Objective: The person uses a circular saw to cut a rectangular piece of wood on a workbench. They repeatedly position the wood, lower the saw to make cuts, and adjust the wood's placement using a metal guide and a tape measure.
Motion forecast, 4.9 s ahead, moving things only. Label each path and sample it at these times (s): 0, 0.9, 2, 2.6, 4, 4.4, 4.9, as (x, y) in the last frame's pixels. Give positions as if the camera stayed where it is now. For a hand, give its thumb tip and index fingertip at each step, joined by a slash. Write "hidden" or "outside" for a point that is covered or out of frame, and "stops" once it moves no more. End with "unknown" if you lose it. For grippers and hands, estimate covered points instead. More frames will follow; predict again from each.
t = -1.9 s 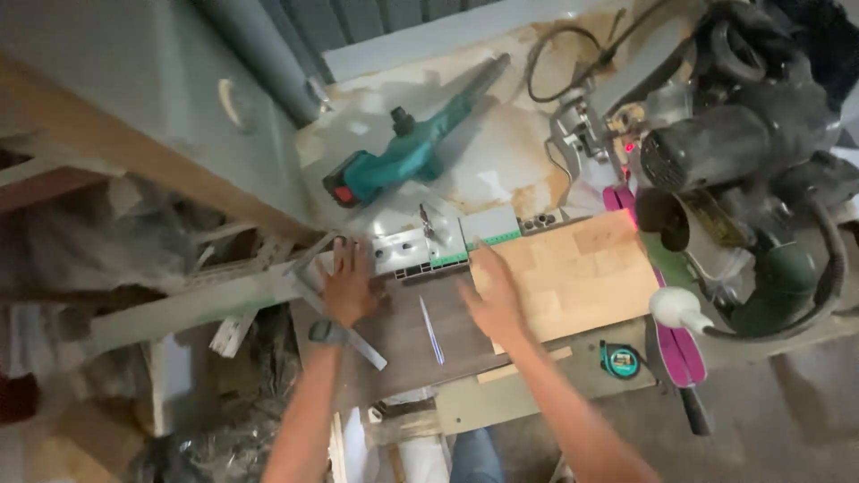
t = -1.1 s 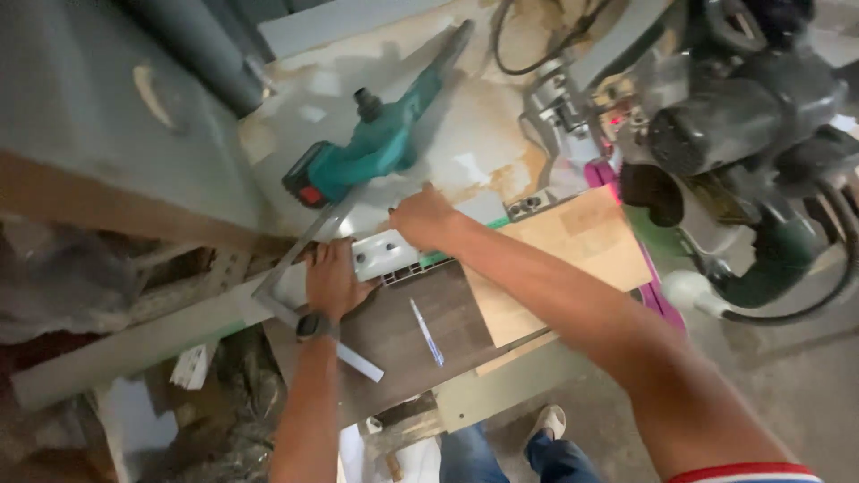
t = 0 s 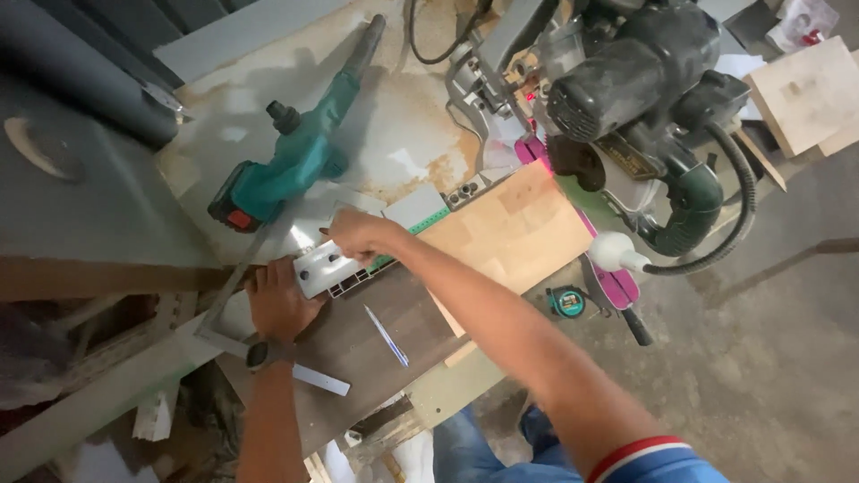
black miter saw head: (642, 114) (642, 114) (642, 114) (642, 114) (642, 114) (648, 96) (640, 96)
metal clamp knob with dark red tip: (331, 232) (331, 234) (340, 223) hidden (364, 216) (348, 213) (350, 210)
left hand: (319, 290)/(289, 260) (321, 290)/(291, 258) (323, 291)/(294, 257) (323, 287)/(295, 257) (349, 222)/(332, 226) (341, 204)/(326, 220) (350, 211)/(326, 219)
right hand: (350, 259)/(340, 254) (339, 239)/(349, 243) (338, 245)/(343, 237) (350, 222)/(357, 222) (693, 258)/(743, 239) (655, 193)/(680, 145) (667, 207)/(678, 140)

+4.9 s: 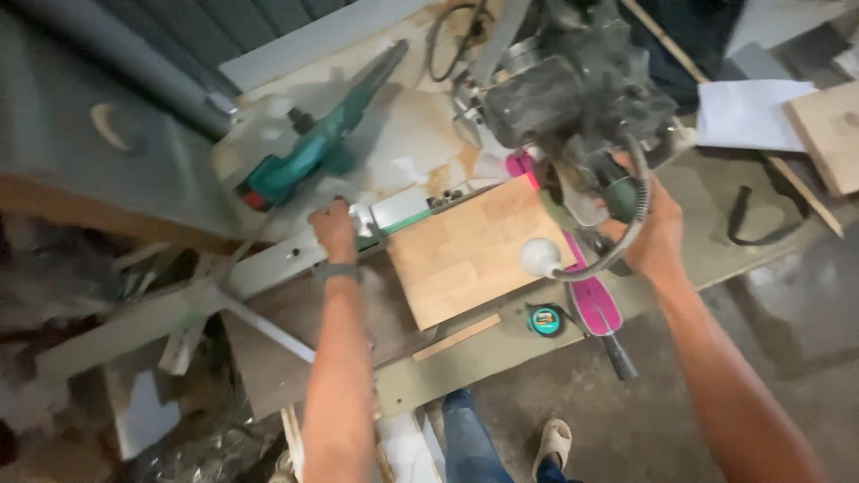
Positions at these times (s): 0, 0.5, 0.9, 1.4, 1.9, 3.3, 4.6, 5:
black miter saw head: (580, 114) (576, 112) (579, 106) (580, 111) (595, 140) (638, 216) (632, 221) (619, 197)
left hand: (338, 206)/(322, 212) (334, 215)/(321, 212) (339, 213)/(324, 207) (506, 300)/(478, 257) (505, 299)/(475, 257) (493, 303)/(460, 258) stops
right hand: (609, 228)/(618, 159) (605, 230)/(617, 158) (598, 224)/(617, 161) (602, 205)/(624, 155) (612, 247)/(638, 208) (668, 352)/(681, 306) (648, 338)/(675, 297) (640, 317)/(659, 281)

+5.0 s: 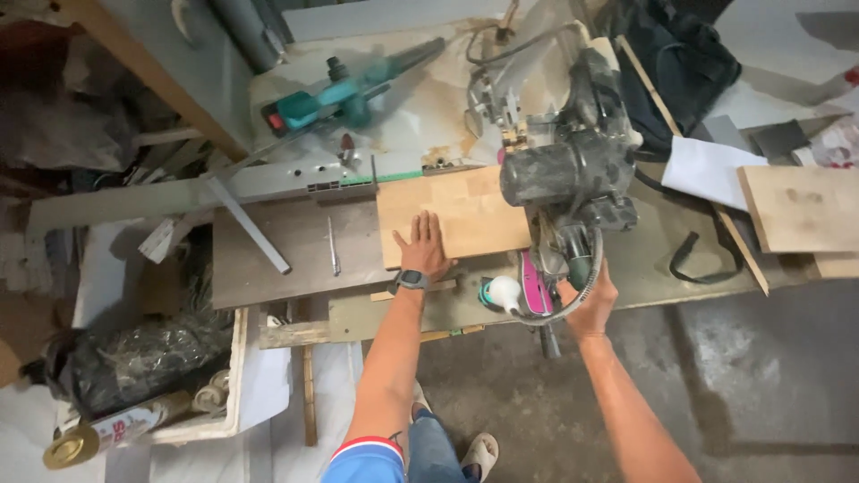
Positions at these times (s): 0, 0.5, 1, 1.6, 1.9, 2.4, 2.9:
black miter saw head: (574, 177) (580, 154) (569, 139) (567, 131) (560, 119) (558, 104) (559, 73)
right hand: (569, 280)/(588, 245) (566, 242)/(581, 225) (609, 220)/(575, 194) (558, 224)/(581, 183) (559, 215)/(575, 170) (561, 207)/(580, 159) (570, 167)/(587, 121)

